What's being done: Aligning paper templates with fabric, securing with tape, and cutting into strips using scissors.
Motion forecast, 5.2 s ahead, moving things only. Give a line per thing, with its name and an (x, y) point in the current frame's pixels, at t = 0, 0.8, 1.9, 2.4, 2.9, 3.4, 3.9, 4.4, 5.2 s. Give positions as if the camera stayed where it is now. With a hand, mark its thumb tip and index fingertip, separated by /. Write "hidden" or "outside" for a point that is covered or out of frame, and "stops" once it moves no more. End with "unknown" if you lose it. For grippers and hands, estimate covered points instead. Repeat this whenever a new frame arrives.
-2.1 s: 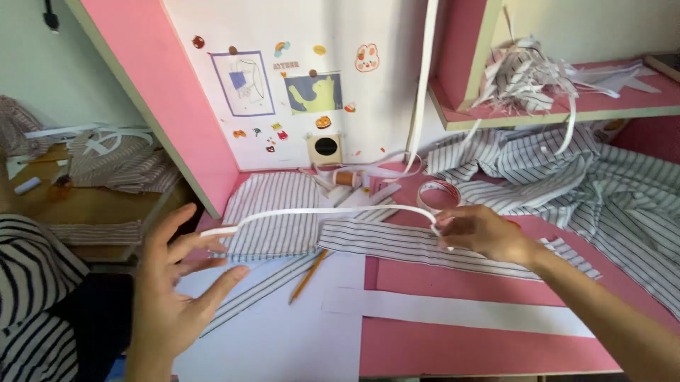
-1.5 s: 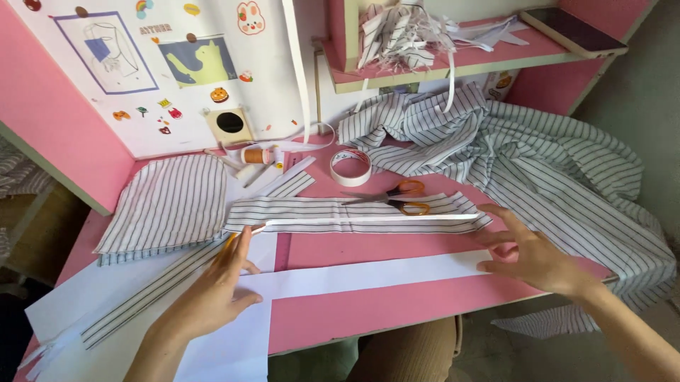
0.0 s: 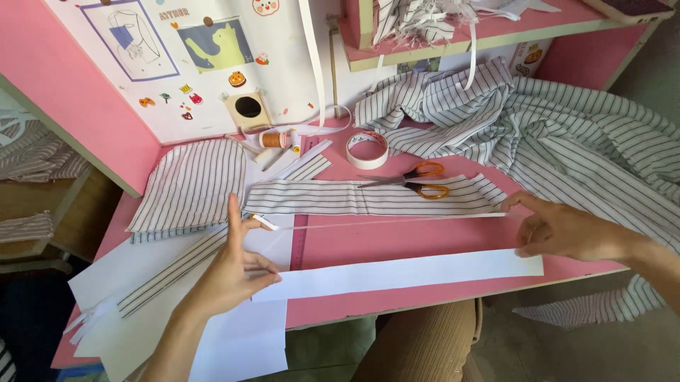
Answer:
thin white tape strip: (377, 221) (401, 244) (391, 255) (389, 262) (390, 261) stops
left hand: (277, 277)/(229, 197) (267, 263)/(271, 260) (260, 255)/(259, 254) (263, 264)/(258, 262) (264, 264)/(261, 262) (266, 265)/(262, 263) (266, 264)/(263, 263) (251, 259)/(246, 256) (273, 288)/(280, 262)
right hand: (518, 255)/(503, 219) (536, 228)/(515, 196) (503, 252)/(513, 264) (509, 264)/(515, 268) (504, 258)/(524, 266) (508, 258)/(524, 267) (512, 260)/(526, 268) (509, 259)/(522, 266) (500, 249)/(520, 260)

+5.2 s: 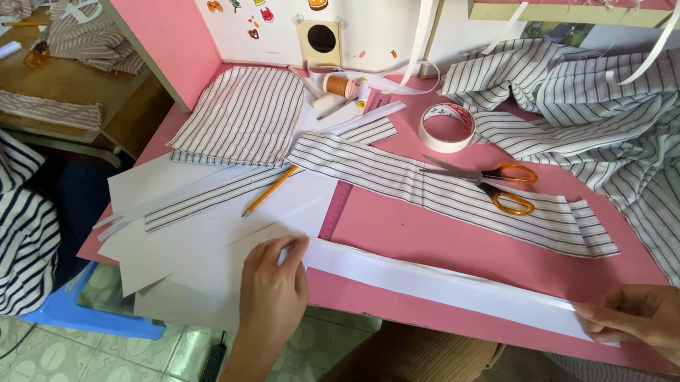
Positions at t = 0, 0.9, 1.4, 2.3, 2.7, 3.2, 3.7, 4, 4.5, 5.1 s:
thin white tape strip: (438, 273) (444, 273) (442, 270) (444, 269) (448, 273) (445, 271) (451, 274) (450, 274) (447, 274) hidden
left hand: (293, 264)/(307, 239) (374, 296)/(353, 252) (412, 318)/(394, 257) (446, 312)/(432, 261) (464, 339)/(457, 274) (480, 344)/(471, 276) (480, 344)/(477, 278) (480, 343)/(479, 276) (477, 344)/(478, 278) (476, 344)/(473, 278)
right hand: (576, 306)/(599, 330) (581, 301)/(594, 323) (591, 299)/(596, 315) (589, 304)/(621, 334) (596, 307)/(610, 329) (595, 309)/(615, 333) (594, 312)/(615, 334) (593, 308)/(620, 333) (595, 311)/(636, 326) (583, 329)/(571, 307)

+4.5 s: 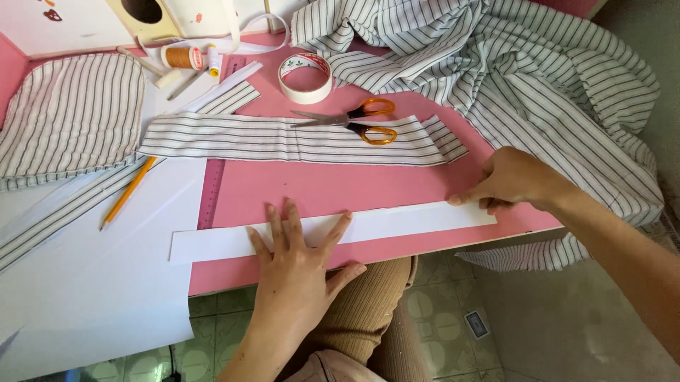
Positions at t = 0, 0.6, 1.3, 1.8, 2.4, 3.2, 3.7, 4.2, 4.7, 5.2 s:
white paper template strip: (335, 228) (324, 231) (342, 237) (341, 273) (179, 180) (165, 179) (174, 191) (173, 195) (172, 197) (167, 222)
orange-handled scissors: (351, 120) (351, 120) (351, 120) (351, 120) (361, 120) (370, 116) (350, 164) (347, 164) (349, 169) (360, 158)
left hand: (365, 268)/(348, 208) (365, 268)/(347, 211) (382, 268)/(348, 215) (354, 278)/(368, 282) (261, 148)/(271, 134) (265, 136)/(265, 143) (274, 149)/(272, 158) (275, 153)/(271, 162) (275, 155)/(271, 164) (286, 147)/(288, 127)
right hand: (452, 205)/(481, 205) (437, 221)/(425, 207) (502, 220)/(519, 191) (508, 192)/(504, 177) (377, 129)/(360, 107) (366, 145)/(364, 106) (355, 184)/(337, 173) (348, 182)/(333, 172) (342, 193)/(340, 165) (361, 202)/(375, 143)

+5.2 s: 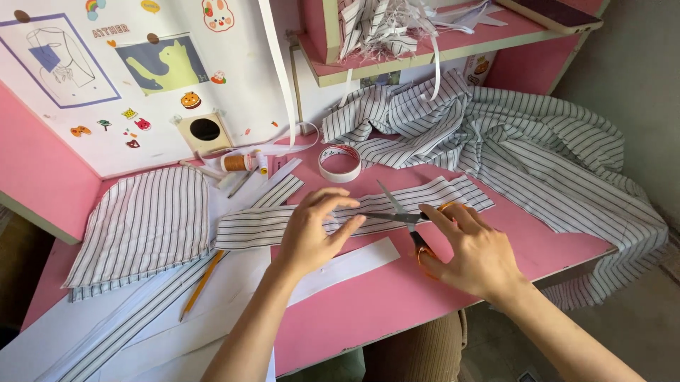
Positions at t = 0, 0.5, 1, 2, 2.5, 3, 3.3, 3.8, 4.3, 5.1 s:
orange-handled scissors: (414, 221) (385, 224) (424, 213) (479, 221) stops
left hand: (361, 220)/(359, 205) (365, 219)/(364, 214) (322, 194)/(328, 185) (353, 209)/(355, 197) (353, 225)/(346, 210) (326, 199)/(318, 203) (345, 204)/(335, 209) (348, 208)/(335, 209) stops
right hand: (422, 257)/(425, 208) (400, 253)/(395, 205) (436, 237)/(432, 198) (373, 218)/(366, 200) (345, 226)/(340, 220) (383, 72)/(382, 71) (362, 37)/(354, 36) (365, 47)/(351, 47) (407, 8)/(405, 3) (399, 1)/outside

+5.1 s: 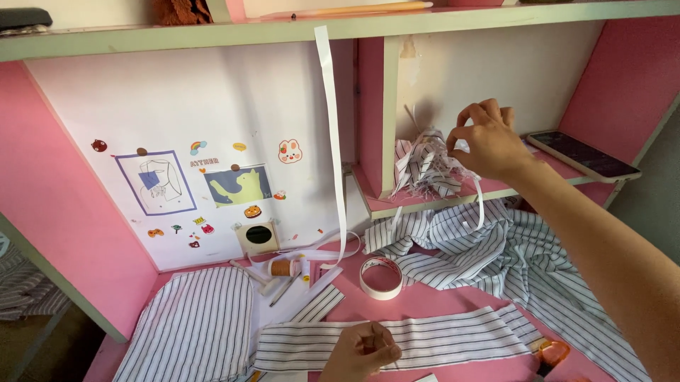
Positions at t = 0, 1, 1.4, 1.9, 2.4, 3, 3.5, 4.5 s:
white paper template strip: (427, 379) (427, 379) (427, 379) (427, 379) outside outside outside outside
orange-handled scissors: (547, 361) (547, 361) (547, 361) outside (600, 323) (609, 335) stops
wide striped fabric strip: (398, 342) (398, 342) (410, 344) (412, 362) (411, 373) outside outside outside
left hand: (404, 349)/(392, 348) (412, 353)/(400, 354) (393, 365)/(391, 326) outside/(366, 348) outside outside (362, 373)/outside outside
right hand: (451, 156)/(450, 151) (457, 156)/(475, 151) (505, 351)/(496, 330) (551, 381)/(559, 371) (606, 300)/(621, 319) outside outside/(612, 381) outside/(579, 373)

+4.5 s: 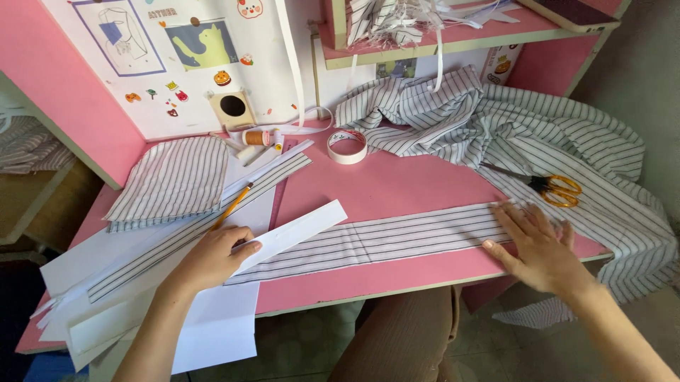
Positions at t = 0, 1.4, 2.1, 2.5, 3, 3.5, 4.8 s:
white paper template strip: (218, 271) (309, 236) (297, 233) (366, 214) (393, 209) (401, 181) (318, 205)
thin white tape strip: hidden hidden (383, 243) (225, 193) (160, 214) (50, 248) hidden
left hand: (256, 245)/(244, 256) (406, 258)/(407, 251) (382, 249)/(387, 242) (131, 194)/(149, 183) unknown
right hand: (489, 244)/(494, 204) (411, 264)/(399, 254) (415, 257)/(411, 253) (492, 219)/(490, 220) (529, 208)/(530, 210) (508, 209)/(507, 207) (389, 229)/(384, 223)

